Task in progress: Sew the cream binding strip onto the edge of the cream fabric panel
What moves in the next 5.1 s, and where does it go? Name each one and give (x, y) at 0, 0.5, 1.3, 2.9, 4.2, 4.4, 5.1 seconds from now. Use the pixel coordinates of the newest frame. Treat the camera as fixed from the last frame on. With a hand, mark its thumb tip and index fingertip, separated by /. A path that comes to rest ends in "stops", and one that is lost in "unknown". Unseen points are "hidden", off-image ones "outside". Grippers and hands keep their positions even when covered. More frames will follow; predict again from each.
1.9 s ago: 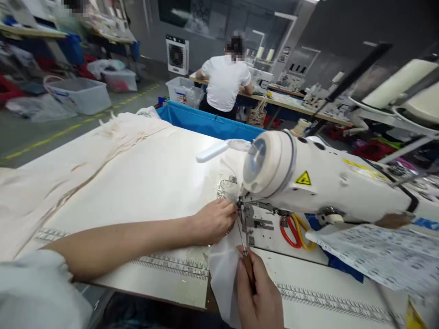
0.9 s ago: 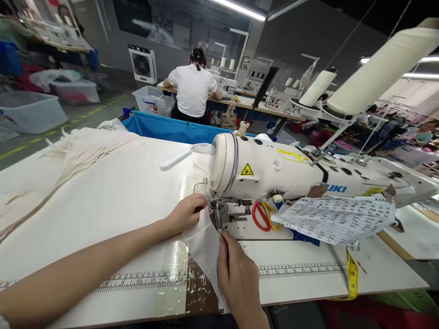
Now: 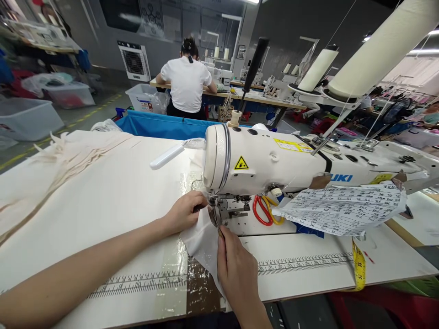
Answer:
wooden-handled awl: (220, 232) (221, 232) (221, 232) (223, 229) (231, 290) (230, 286) (225, 269)
cream fabric panel: (204, 241) (204, 239) (205, 239) (206, 239) (212, 276) (211, 274) (210, 264)
left hand: (208, 207)/(206, 211) (208, 205)/(206, 210) (203, 208)/(208, 210) (204, 205)/(206, 209) (207, 232)/(215, 217) (208, 233)/(215, 215) (208, 243)/(217, 224)
right hand: (224, 238)/(219, 227) (226, 241)/(220, 228) (226, 238)/(220, 227) (227, 238)/(221, 225) (233, 304)/(226, 278) (233, 297)/(225, 273) (226, 279)/(221, 258)

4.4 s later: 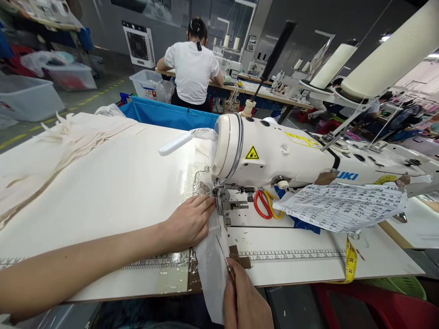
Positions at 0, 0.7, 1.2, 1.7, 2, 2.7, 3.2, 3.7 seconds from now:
wooden-handled awl: (229, 270) (226, 254) (221, 241) (219, 244) (222, 249) (247, 262) (250, 261) (229, 253)
cream fabric panel: (212, 259) (209, 247) (205, 234) (201, 230) (204, 228) (200, 191) (200, 187) (199, 180)
left hand: (210, 221)/(218, 205) (210, 230)/(219, 213) (210, 219)/(216, 205) (205, 209)/(212, 202) (212, 225)/(215, 212) (212, 229)/(217, 211) (212, 229)/(217, 212) (211, 218)/(214, 206)
right hand: (231, 280)/(225, 258) (226, 264)/(222, 245) (224, 246)/(217, 234) (218, 245)/(215, 234) (221, 252)/(216, 240) (240, 260)/(237, 249) (241, 258)/(241, 246) (224, 248)/(218, 235)

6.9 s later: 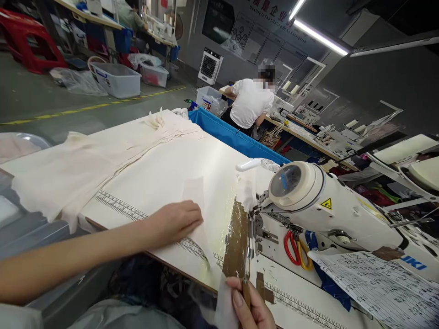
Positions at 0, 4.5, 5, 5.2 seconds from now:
cream fabric panel: (204, 239) (236, 270) (239, 263) (239, 262)
left hand: (200, 225)/(198, 233) (244, 238)/(246, 230) (245, 231)/(249, 221) (245, 238)/(250, 226)

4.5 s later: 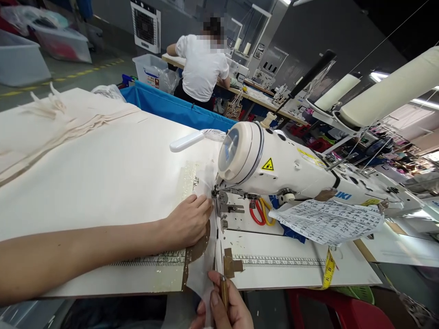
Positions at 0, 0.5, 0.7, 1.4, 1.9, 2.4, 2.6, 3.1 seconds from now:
wooden-handled awl: hidden hidden hidden (222, 262) (226, 256) (230, 250) (226, 233) (222, 221)
cream fabric panel: (204, 256) (206, 248) (206, 247) (209, 237) (222, 233) (212, 228) (211, 221) (210, 216)
left hand: (207, 222)/(210, 212) (207, 214)/(213, 201) (209, 220)/(213, 206) (209, 221)/(212, 208) (215, 206)/(214, 204) (207, 198)/(209, 200) (207, 196)/(208, 200) (212, 194)/(209, 199)

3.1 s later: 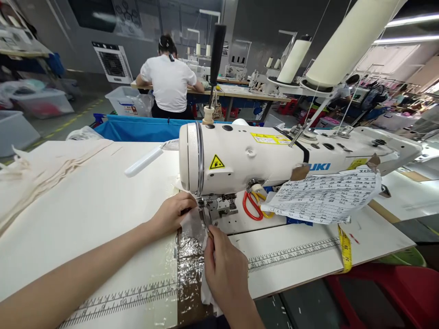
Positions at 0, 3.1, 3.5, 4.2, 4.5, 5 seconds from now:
wooden-handled awl: (209, 232) hidden (230, 271) (222, 250) (220, 246) (215, 245)
cream fabric panel: (197, 230) (209, 295) (203, 286) (202, 274) (202, 270) (196, 265)
left hand: (195, 206)/(195, 211) (191, 223)/(203, 216) (191, 221)/(204, 220) (191, 221)/(202, 218) (192, 225)/(201, 221) (193, 222)/(199, 214)

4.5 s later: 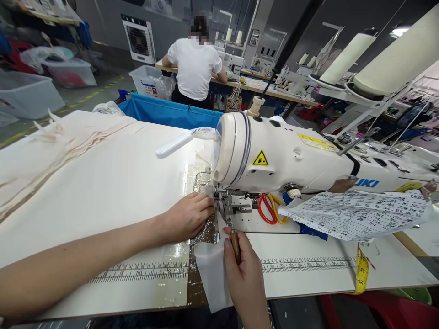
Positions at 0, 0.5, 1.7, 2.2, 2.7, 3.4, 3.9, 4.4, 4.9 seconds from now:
wooden-handled awl: (234, 241) (229, 239) (224, 227) (224, 227) (224, 226) (227, 238) (231, 280) (227, 270) (226, 261)
cream fabric panel: (213, 260) (207, 254) (207, 237) (206, 234) (206, 234) (207, 244) (212, 269) (212, 265) (213, 263)
left hand: (207, 216)/(216, 213) (208, 212)/(214, 206) (214, 198)/(210, 203) (213, 198)/(209, 203) (213, 199)/(212, 202) (209, 205)/(216, 210) (209, 225)/(219, 210) (209, 224)/(219, 211) (210, 229)/(220, 212)
right hand: (227, 238)/(222, 231) (220, 236)/(215, 229) (229, 234)/(222, 222) (227, 233)/(221, 221) (229, 232)/(223, 220) (232, 247)/(226, 232) (232, 293)/(225, 269) (231, 283)/(224, 259) (230, 274)/(223, 252)

